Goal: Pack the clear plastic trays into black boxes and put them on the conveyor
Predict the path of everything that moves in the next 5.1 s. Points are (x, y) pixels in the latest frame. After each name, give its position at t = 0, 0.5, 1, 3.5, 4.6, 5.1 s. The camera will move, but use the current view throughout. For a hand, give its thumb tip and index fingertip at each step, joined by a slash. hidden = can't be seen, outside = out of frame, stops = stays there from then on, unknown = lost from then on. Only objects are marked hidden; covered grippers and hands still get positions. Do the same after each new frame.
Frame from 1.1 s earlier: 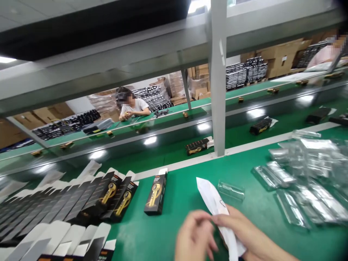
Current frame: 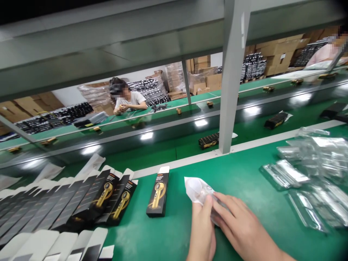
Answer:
black and gold box: (158, 194) (158, 194) (192, 198) (198, 138) stops
product in white sleeve: (201, 197) (225, 194) (241, 188) (212, 133) stops
product in white sleeve: hidden hidden hidden (147, 145) (205, 202) (199, 198)
clear plastic tray: (216, 207) (235, 198) (247, 188) hidden hidden hidden
clear plastic tray: hidden hidden hidden (260, 177) (276, 204) (250, 207)
left hand: (208, 195)/(205, 187) (205, 201)/(192, 181) (192, 212)/(184, 194) (156, 144)/(155, 141) (205, 190)/(208, 192) (205, 190)/(202, 188)
right hand: (222, 218)/(210, 201) (231, 207)/(223, 189) (247, 184)/(238, 179) (263, 165)/(266, 172) (289, 199)/(272, 200) unknown

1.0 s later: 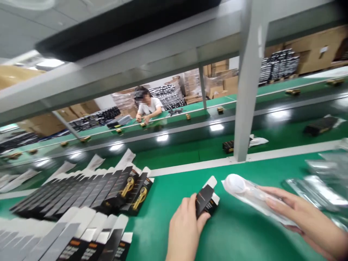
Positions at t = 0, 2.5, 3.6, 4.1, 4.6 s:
black and gold box: (204, 201) (212, 144) stops
product in white sleeve: (256, 199) (226, 140) stops
product in white sleeve: hidden (161, 148) (213, 207) (209, 203) (218, 204)
clear plastic tray: hidden (282, 192) (302, 225) (268, 222) (234, 218)
left hand: (203, 215)/(197, 196) (172, 146)/(172, 143) (217, 195)/(220, 198) (218, 196)/(214, 193) (222, 206)/(216, 195)
right hand: (264, 196)/(255, 190) (286, 178)/(290, 187) (321, 223)/(297, 219) unknown

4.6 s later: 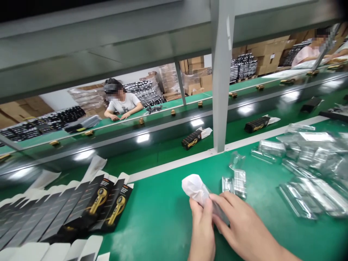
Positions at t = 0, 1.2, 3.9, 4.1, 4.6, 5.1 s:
black and gold box: hidden (152, 203) (182, 141) stops
product in white sleeve: (201, 197) (229, 192) (195, 138) stops
product in white sleeve: hidden hidden (139, 157) (144, 152) (182, 195) (208, 223)
clear plastic tray: (216, 208) (238, 195) hidden hidden hidden hidden
clear plastic tray: hidden hidden (221, 199) (220, 199) (227, 199) (204, 214)
left hand: (205, 199)/(199, 189) (159, 211)/(150, 202) (143, 152)/(142, 153) (151, 148)/(150, 148) (177, 184)/(182, 182) (187, 197)/(209, 195)
right hand: (216, 213)/(208, 200) (237, 195)/(229, 187) (245, 203)/(237, 195) (240, 209)/(232, 207) (237, 198)/(241, 205) (225, 205)/(222, 210)

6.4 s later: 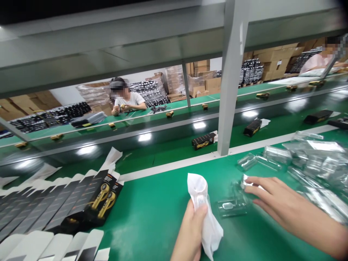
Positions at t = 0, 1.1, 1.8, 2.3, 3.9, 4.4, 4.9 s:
black and gold box: hidden (100, 195) (196, 209) (203, 232) (203, 144) stops
product in white sleeve: (205, 213) (231, 190) (240, 202) (244, 225) (214, 141) stops
product in white sleeve: hidden (129, 159) (129, 159) (129, 159) (129, 159) (163, 173) (217, 196)
clear plastic tray: (202, 207) (237, 191) (248, 201) (249, 217) hidden hidden hidden
clear plastic tray: hidden hidden hidden hidden (227, 169) (227, 169) (237, 184)
left hand: (203, 202)/(203, 195) (103, 187)/(96, 191) (192, 220)/(184, 205) (209, 250)/(192, 217) (174, 140)/(170, 137) unknown
right hand: (257, 204)/(248, 196) (239, 190)/(231, 180) (246, 193)/(234, 190) (248, 218)/(237, 213) unknown

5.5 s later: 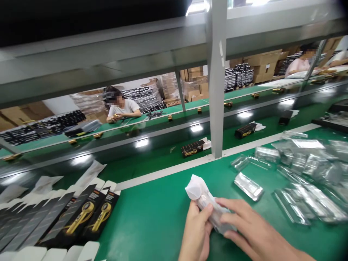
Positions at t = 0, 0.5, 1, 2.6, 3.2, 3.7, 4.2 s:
black and gold box: hidden hidden (122, 180) (177, 146) (204, 140) stops
product in white sleeve: (207, 203) (213, 195) (218, 196) (188, 143) (230, 132) stops
product in white sleeve: (91, 173) (91, 173) (91, 173) (91, 173) (133, 163) (180, 187) (210, 197)
clear plastic tray: (217, 214) (224, 200) (226, 199) hidden hidden hidden hidden
clear plastic tray: (232, 223) (232, 223) (232, 223) (232, 223) (229, 204) (226, 190) (220, 207)
left hand: (210, 202)/(205, 192) (164, 193)/(158, 185) (132, 189)/(124, 181) (180, 150)/(177, 145) (136, 160)/(134, 162) (174, 174)/(183, 179) (207, 199)/(211, 191)
right hand: (231, 225)/(220, 220) (224, 208)/(217, 189) (226, 201)/(219, 194) unknown

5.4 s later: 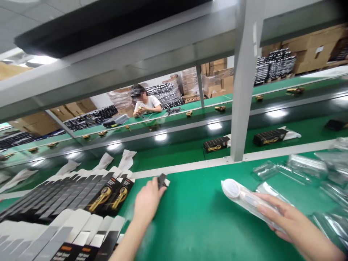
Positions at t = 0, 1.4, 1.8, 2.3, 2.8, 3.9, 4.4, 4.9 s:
black and gold box: (160, 182) (196, 169) (193, 146) stops
black and gold box: hidden hidden hidden hidden (152, 187) (152, 187) (194, 193) (224, 234)
product in white sleeve: (247, 201) (212, 168) (203, 145) (210, 144) (210, 144) (210, 144) (210, 144) hidden
product in white sleeve: (126, 161) (126, 161) (126, 161) (153, 152) (208, 165) (238, 209) (261, 210) (271, 241)
clear plastic tray: hidden hidden hidden hidden hidden (257, 222) (267, 210) (273, 234)
left hand: (167, 187)/(160, 183) (199, 174)/(195, 164) (191, 144)/(186, 139) (156, 149)/(152, 148) (206, 158)/(209, 163) (232, 214)/(222, 194) (193, 203)/(188, 186) (237, 260)/(219, 215)
right hand: (259, 202)/(252, 198) (293, 171)/(286, 165) unknown

